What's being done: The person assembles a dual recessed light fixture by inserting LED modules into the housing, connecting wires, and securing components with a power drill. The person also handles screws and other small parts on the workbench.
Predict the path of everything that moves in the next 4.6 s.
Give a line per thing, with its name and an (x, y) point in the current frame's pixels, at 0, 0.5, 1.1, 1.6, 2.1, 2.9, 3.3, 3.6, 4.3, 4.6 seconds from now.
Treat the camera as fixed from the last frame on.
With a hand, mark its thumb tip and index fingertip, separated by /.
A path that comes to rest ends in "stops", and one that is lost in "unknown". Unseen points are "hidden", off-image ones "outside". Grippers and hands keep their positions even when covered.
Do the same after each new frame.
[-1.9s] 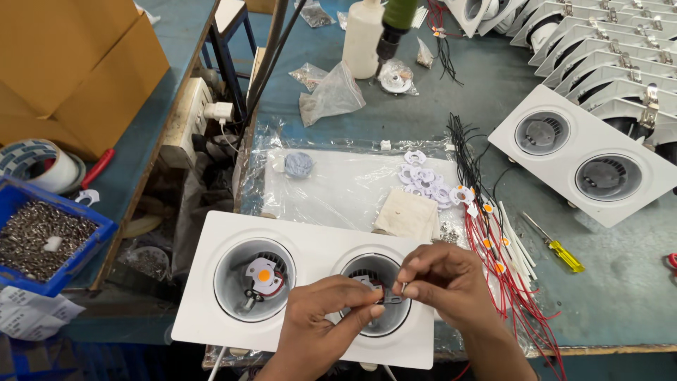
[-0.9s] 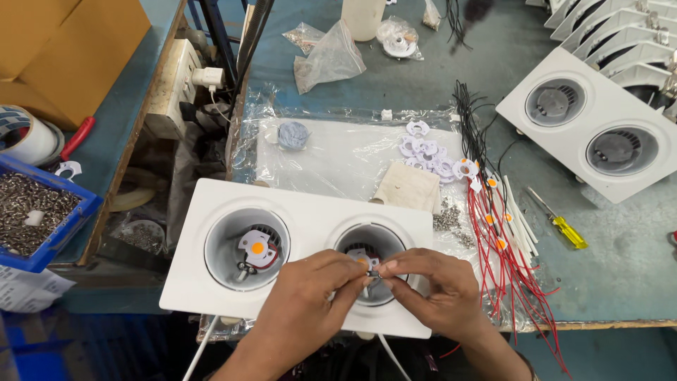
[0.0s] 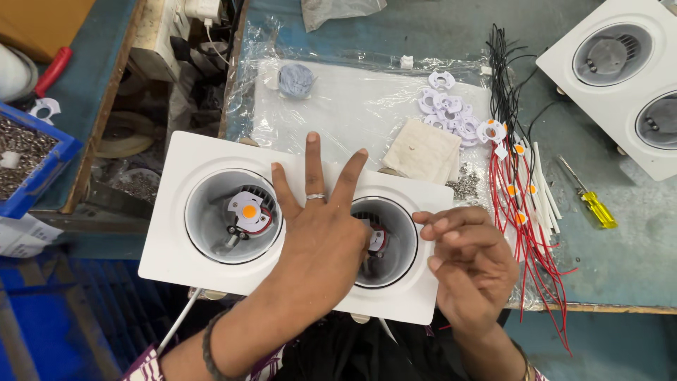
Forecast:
white dual light fixture with orange LED modules: (301, 228) (303, 228) (308, 230) (313, 225) stops
green electric screwdriver: hidden hidden (620, 67) (527, 233) (518, 235) (494, 241) (485, 248) (490, 244) (470, 262) (467, 276)
left hand: (354, 254)/(351, 256) (348, 247)/(348, 251) (358, 253)/(358, 259) (356, 254)/(361, 249) (358, 255)/(363, 249) (365, 250)/(362, 245) stops

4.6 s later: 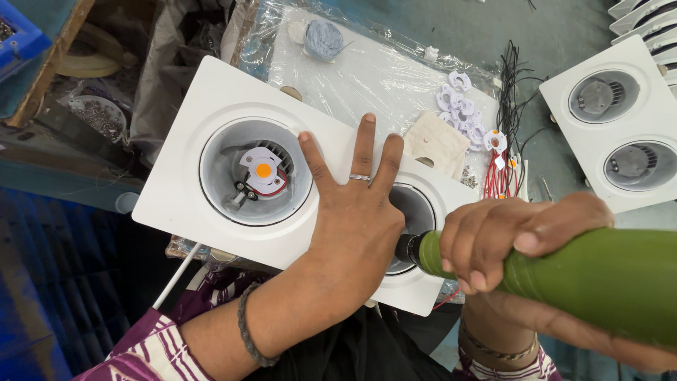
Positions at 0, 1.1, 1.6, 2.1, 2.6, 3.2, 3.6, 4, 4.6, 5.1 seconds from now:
white dual light fixture with orange LED modules: (320, 199) (304, 198) (307, 199) (308, 199) (310, 195) (307, 198) (307, 197) (310, 196) (314, 194) (316, 196)
green electric screwdriver: (571, 270) (570, 251) (558, 264) (555, 276) (573, 277) (581, 274) (579, 275) (575, 285) (570, 297) (595, 282)
left hand: (369, 236)/(367, 229) (351, 311)/(345, 245) (355, 311)/(346, 250) (347, 294)/(346, 252) (343, 281)/(344, 255) (340, 279)/(339, 260) (340, 274)/(342, 257) (342, 278)/(347, 254) (351, 274)/(358, 256) (345, 274)/(348, 258)
right hand: outside/(531, 245) outside/(533, 235) outside/(525, 247) outside/(510, 242) outside/(518, 241) outside/(525, 236) outside/(513, 238) outside/(503, 240) outside/(493, 253) outside/(554, 252)

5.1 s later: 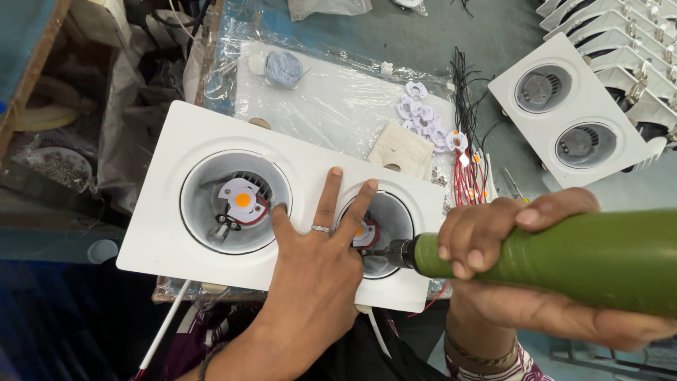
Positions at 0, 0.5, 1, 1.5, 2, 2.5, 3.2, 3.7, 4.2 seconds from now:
white dual light fixture with orange LED modules: (297, 217) (298, 218) (296, 220) (293, 193) (277, 198) (281, 192) (284, 210) (284, 217) (280, 226)
green electric screwdriver: (561, 257) (555, 259) (609, 223) (664, 0) (664, 0) (664, 0) (664, 0) (664, 0) hidden
left hand: (336, 289)/(337, 272) (343, 288)/(345, 272) (342, 282)/(350, 258) (398, 311)/(354, 221) (392, 295)/(341, 229) (400, 295)/(340, 231) (394, 307)/(347, 223) (391, 316)/(345, 228) (393, 320)/(351, 223)
right hand: outside/(520, 236) (669, 349)/(513, 245) outside/(631, 173) (430, 259)/(436, 210) (407, 298)/(410, 255) outside (339, 371)/(343, 363) (319, 360)/(326, 355) (304, 355)/(299, 345)

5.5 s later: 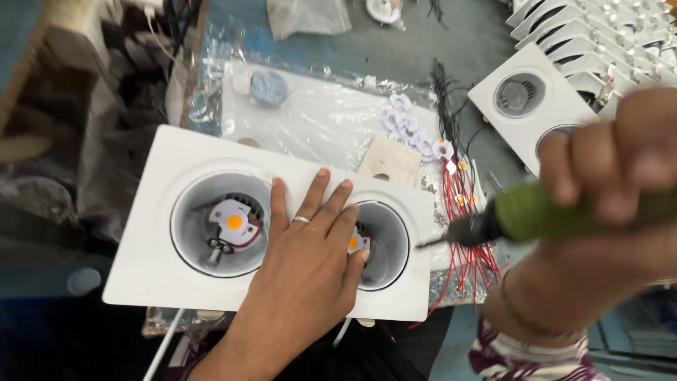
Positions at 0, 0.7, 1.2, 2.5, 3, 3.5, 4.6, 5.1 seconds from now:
white dual light fixture with orange LED modules: (288, 232) (289, 236) (286, 239) (308, 229) outside hidden outside outside
green electric screwdriver: (587, 208) (550, 271) (482, 276) hidden hidden hidden hidden hidden
left hand: (361, 256)/(349, 209) (354, 255)/(353, 215) (350, 267)/(354, 216) (332, 241)/(318, 177) unknown
right hand: outside/(647, 138) (656, 328)/(587, 236) (551, 289)/(554, 261) (402, 233)/(402, 205) unknown

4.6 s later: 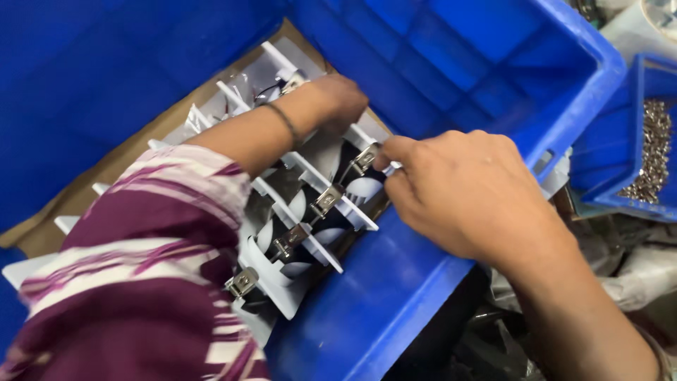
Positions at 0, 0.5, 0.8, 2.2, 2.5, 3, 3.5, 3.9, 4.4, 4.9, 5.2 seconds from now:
white dual light fixture with orange LED modules: (323, 106) (318, 123) (309, 118) hidden hidden hidden hidden hidden hidden hidden hidden
left hand: (342, 126)/(346, 124) (335, 138)/(328, 135) (322, 126)/(323, 125) (580, 253)/(567, 188) (616, 270)/(529, 214) outside/(593, 224) (572, 357)/(646, 317) outside/(633, 361) (575, 373)/(610, 346) outside outside
right hand: (397, 176)/(392, 159) (407, 178)/(389, 159) (429, 339)/(413, 297) outside outside outside outside unknown

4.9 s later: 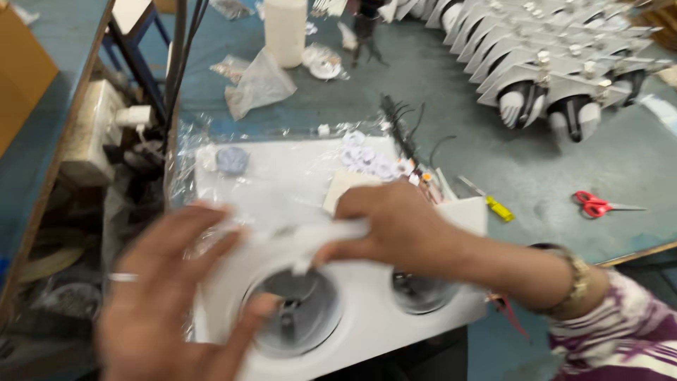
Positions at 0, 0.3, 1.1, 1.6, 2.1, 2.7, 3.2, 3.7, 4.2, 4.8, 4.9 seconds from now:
white dual light fixture with empty sockets: (349, 291) (309, 306) (313, 318) (326, 319) (329, 285) (323, 280) (295, 243) (309, 265) (305, 285) (308, 282) (309, 281)
green electric screwdriver: (367, 11) (367, 11) hidden hidden hidden hidden hidden outside (423, 53) (496, 222) (496, 222)
left hand: (267, 287)/(229, 224) (310, 311)/(285, 242) (306, 313)/(274, 270) (316, 313)/(285, 270) (314, 264)/(277, 273) (311, 252)/(293, 251) (365, 196)/(318, 183) (377, 218)/(335, 214) (383, 229)/(345, 224) (384, 223)/(341, 221) (385, 224)/(343, 220)
right hand: (332, 258)/(351, 223) (326, 277)/(329, 257) (394, 313)/(386, 292) (401, 314)/(383, 285) (407, 302)/(380, 277) (349, 358)/(314, 339) (412, 107)/(395, 98) outside unknown

